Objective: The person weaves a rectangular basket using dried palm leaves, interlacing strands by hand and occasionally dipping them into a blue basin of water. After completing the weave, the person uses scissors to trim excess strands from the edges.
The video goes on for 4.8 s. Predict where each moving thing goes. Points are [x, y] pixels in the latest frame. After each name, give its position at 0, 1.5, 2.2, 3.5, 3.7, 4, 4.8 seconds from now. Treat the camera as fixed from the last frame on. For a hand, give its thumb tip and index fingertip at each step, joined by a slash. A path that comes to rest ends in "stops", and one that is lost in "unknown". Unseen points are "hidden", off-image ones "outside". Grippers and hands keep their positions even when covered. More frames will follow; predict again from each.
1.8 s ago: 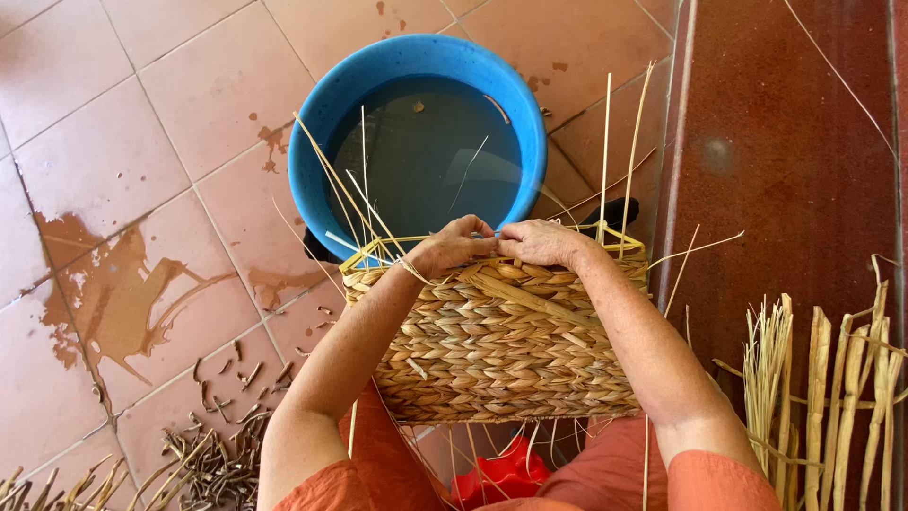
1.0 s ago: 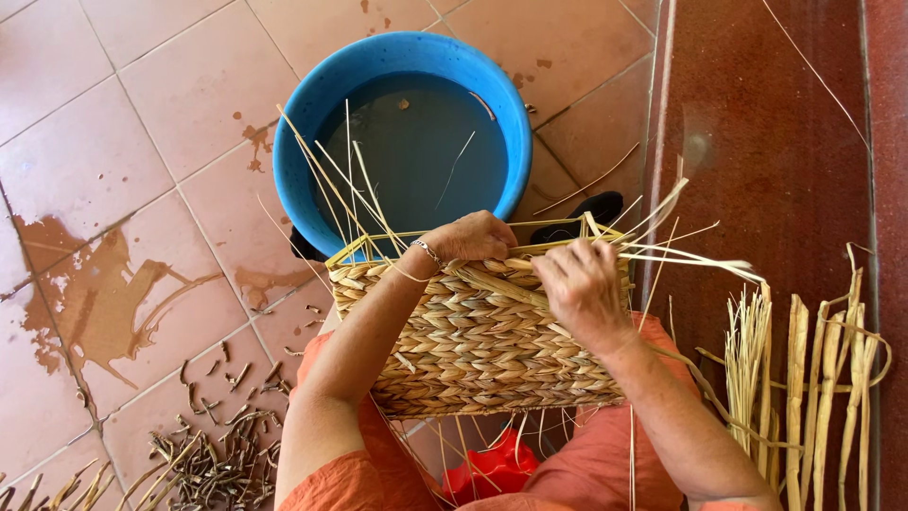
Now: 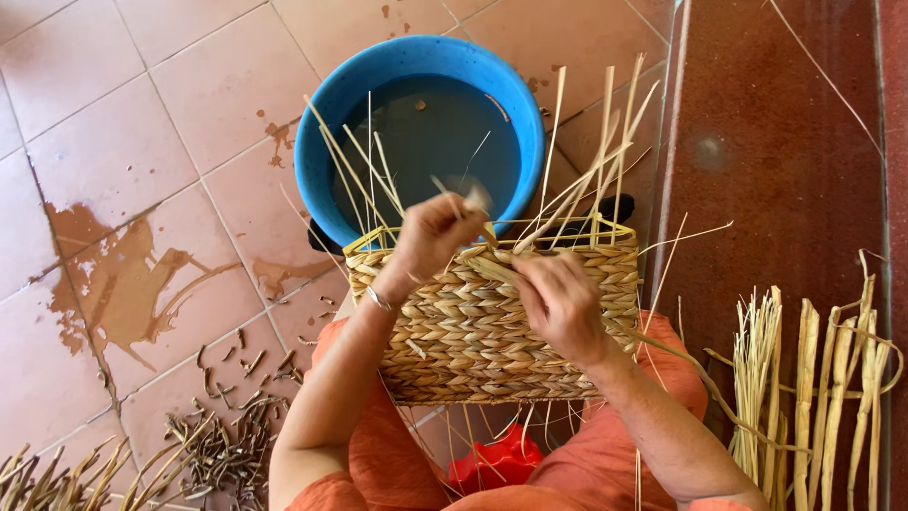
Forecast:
long dried palm leaf strand: [681, 355] [564, 310] [717, 313] [732, 229] [748, 236] [739, 231] [677, 257]
short dried palm leaf strand: [475, 220] [639, 266] [682, 278] [574, 290] [559, 291] [605, 313] [564, 309]
left hand: [487, 217]/[488, 215] [481, 244]/[479, 225] [494, 256]/[522, 243] [523, 261]/[514, 252] [530, 263]/[515, 231] [524, 261]/[527, 225] [496, 274]/[497, 269]
right hand: [506, 276]/[514, 260] [586, 254]/[574, 265] [569, 244]/[575, 247] [528, 227]/[531, 210] [582, 228]/[597, 239] [555, 242]/[572, 271] [525, 248]/[543, 248]

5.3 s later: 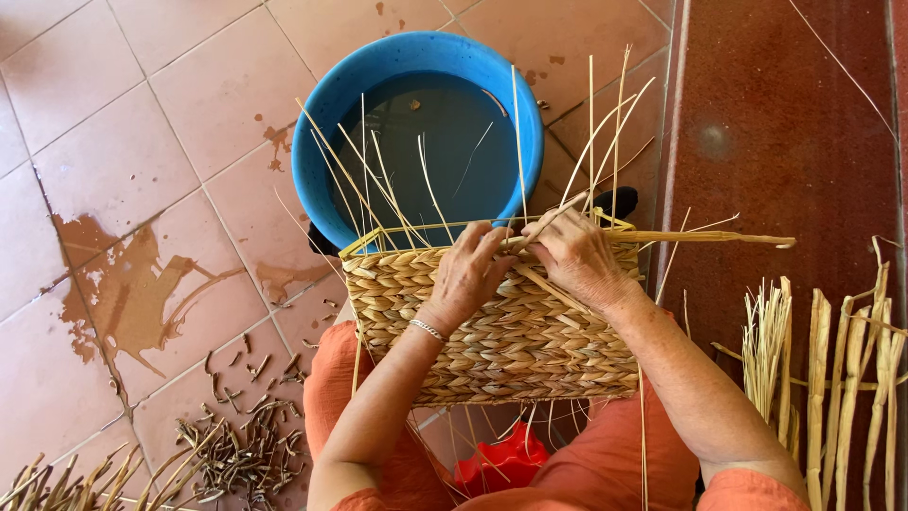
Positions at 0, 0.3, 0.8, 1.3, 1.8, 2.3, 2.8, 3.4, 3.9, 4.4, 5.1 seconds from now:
rectangular woven basket: [492, 319] [490, 320] [490, 320] [490, 320] [489, 323] [489, 322] [489, 321] [482, 317] [483, 304] [482, 299] [486, 320]
long dried palm leaf strand: hidden hidden hidden hidden hidden hidden hidden hidden hidden [791, 425] [779, 289]
long dried palm leaf strand: [674, 237] [678, 240] [678, 265] [678, 265] [683, 264] [734, 309] [694, 289] [690, 308] [592, 296] [639, 309] [598, 285]
short dried palm leaf strand: [553, 291] [550, 292] [540, 293] [546, 292] [580, 280] [618, 267] [660, 253] [643, 253] [644, 247] [625, 243] [582, 237]
left hand: [510, 262]/[504, 231] [504, 256]/[503, 245] [508, 227]/[498, 228] [508, 238]/[507, 230] [516, 234]/[523, 228] [539, 251]/[521, 246] [509, 264]/[514, 257] [514, 237]/[526, 219] [536, 232]/[541, 218] [523, 231]/[528, 217] [511, 239]/[505, 227]
right hand: [528, 246]/[528, 235] [515, 251]/[537, 242] [519, 253]/[544, 265] [538, 247]/[542, 249] [560, 295]/[555, 286] [570, 244]/[574, 241] [539, 240]/[564, 239] [568, 279]/[578, 264] [612, 306]/[619, 319] [766, 319]/[771, 315] [606, 240]/[614, 243]

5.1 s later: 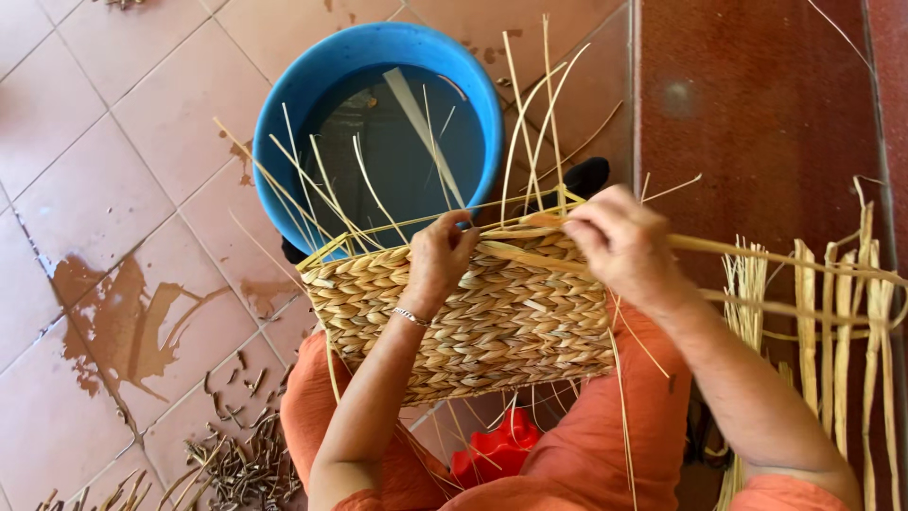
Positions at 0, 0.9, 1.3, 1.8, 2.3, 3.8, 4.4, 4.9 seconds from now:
long dried palm leaf strand: [738, 253] [708, 189] [736, 196] [739, 191] [743, 200] [744, 219] [734, 286] [741, 250]
long dried palm leaf strand: [567, 267] [661, 294] [650, 294] [637, 294] [604, 292] [708, 320] [708, 341] [716, 275]
left hand: [476, 230]/[467, 219] [479, 218]/[472, 210] [496, 219]/[502, 205] [511, 232]/[499, 215] [493, 224]/[485, 224] [487, 233]/[488, 230] [500, 216]/[482, 193] [510, 225]/[520, 210]
right hand: [563, 222]/[573, 224] [511, 240]/[526, 229] [556, 228]/[571, 220] [548, 207]/[558, 205] [531, 225]/[556, 227] [542, 227]/[511, 220] [541, 260]/[558, 238] [561, 248]/[570, 239]

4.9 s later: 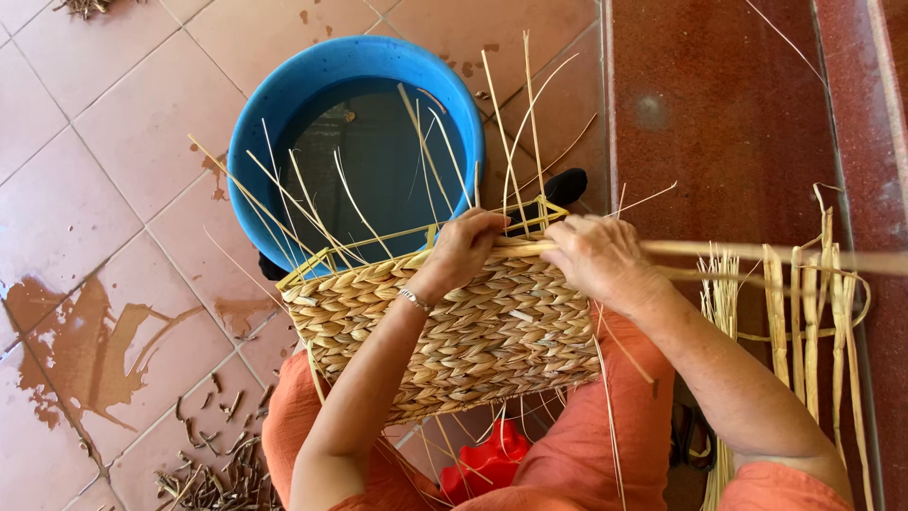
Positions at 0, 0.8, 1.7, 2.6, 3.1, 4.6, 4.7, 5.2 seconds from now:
long dried palm leaf strand: [717, 251] [720, 189] [712, 196] [744, 158] [727, 234] [725, 181] [724, 189] [707, 247]
long dried palm leaf strand: [695, 275] [615, 301] [706, 312] [726, 258] [733, 329] [770, 307] [756, 297] [744, 322]
left hand: [497, 234]/[506, 220] [501, 246]/[505, 231] [491, 229]/[489, 205] [515, 236]/[515, 226] [507, 218]/[500, 215] [524, 237]/[520, 230] [523, 246]/[523, 238] [520, 217]/[513, 211]
right hand: [547, 255]/[555, 246] [527, 241]/[542, 219] [562, 264]/[567, 254] [550, 217]/[559, 211] [537, 239]/[558, 239] [545, 231]/[555, 222] [536, 223]/[553, 217] [538, 234]/[556, 227]

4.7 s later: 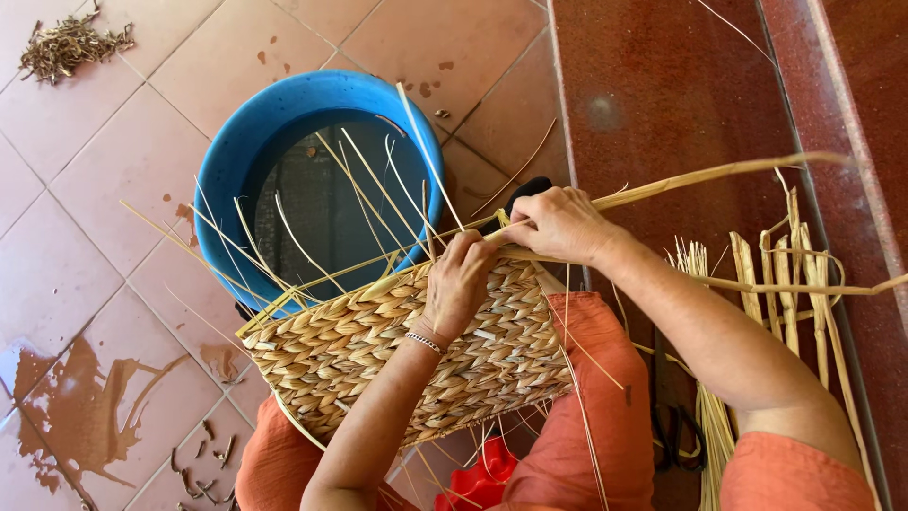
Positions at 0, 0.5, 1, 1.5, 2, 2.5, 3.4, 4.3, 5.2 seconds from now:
long dried palm leaf strand: [681, 180] [673, 239] [598, 248] [509, 274] [516, 267] [520, 272] [519, 234] [563, 217] [663, 123]
long dried palm leaf strand: [724, 284] [717, 310] [629, 208] [669, 242] [680, 267] [685, 273] [657, 280] [675, 267] [636, 269]
left hand: [494, 257]/[492, 249] [490, 227]/[482, 223] [507, 224]/[503, 229] [499, 249]/[503, 243] [508, 231]/[491, 195] [502, 240]/[503, 233] [508, 280]/[509, 213] [495, 250]/[492, 211] [506, 233]/[492, 231]
right hand: [505, 233]/[523, 224] [508, 243]/[526, 233] [686, 250]/[698, 243] [518, 256]/[518, 240] [505, 263]/[512, 245] [531, 233]/[524, 233] [512, 229]/[509, 224] [604, 206]/[592, 207] [678, 108]/[665, 111]

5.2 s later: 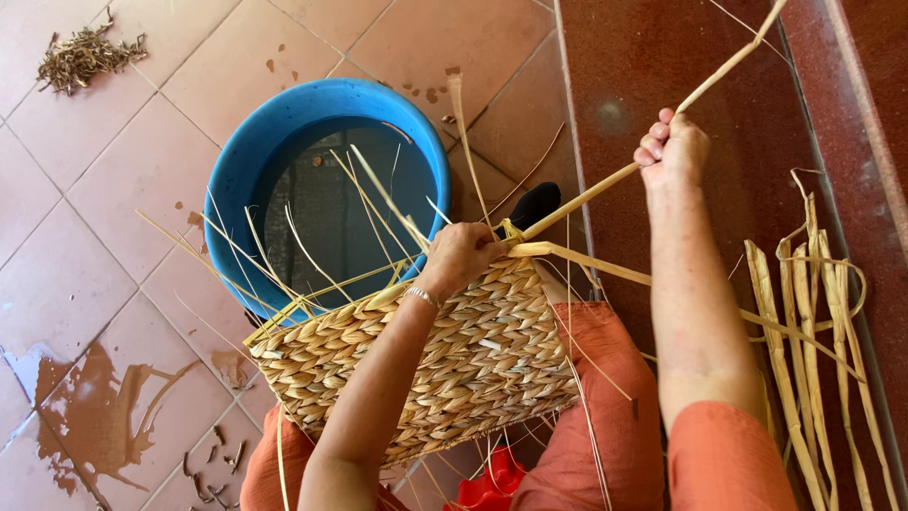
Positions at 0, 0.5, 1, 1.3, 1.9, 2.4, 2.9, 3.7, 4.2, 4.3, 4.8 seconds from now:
long dried palm leaf strand: [664, 128] [696, 124] [712, 137] [625, 179] [615, 184] [725, 176] [577, 236] [578, 250] [578, 243] stops
long dried palm leaf strand: [638, 278] [666, 290] [675, 292] [708, 250] [544, 97] [475, 99] [481, 110] [459, 114] [475, 113] [495, 112] [492, 118]
left hand: [505, 243]/[492, 241] [525, 262]/[531, 238] [516, 251]/[514, 240] [514, 243]/[511, 232] [502, 243]/[505, 223] [499, 222]/[491, 217] [505, 225]/[496, 222] [503, 226]/[496, 224] [494, 230]/[500, 220] [493, 225]/[499, 224] [489, 246]/[492, 249]
right hand: [680, 111]/[667, 114] [775, 63]/[756, 62] [781, 93]/[766, 88] [795, 149]/[813, 125] [598, 192]/[587, 195] [837, 129]/[827, 105] [536, 259]/[530, 236] [526, 263]/[508, 243] [512, 249]/[513, 246] [510, 247]/[510, 245] [502, 250]/[512, 243]

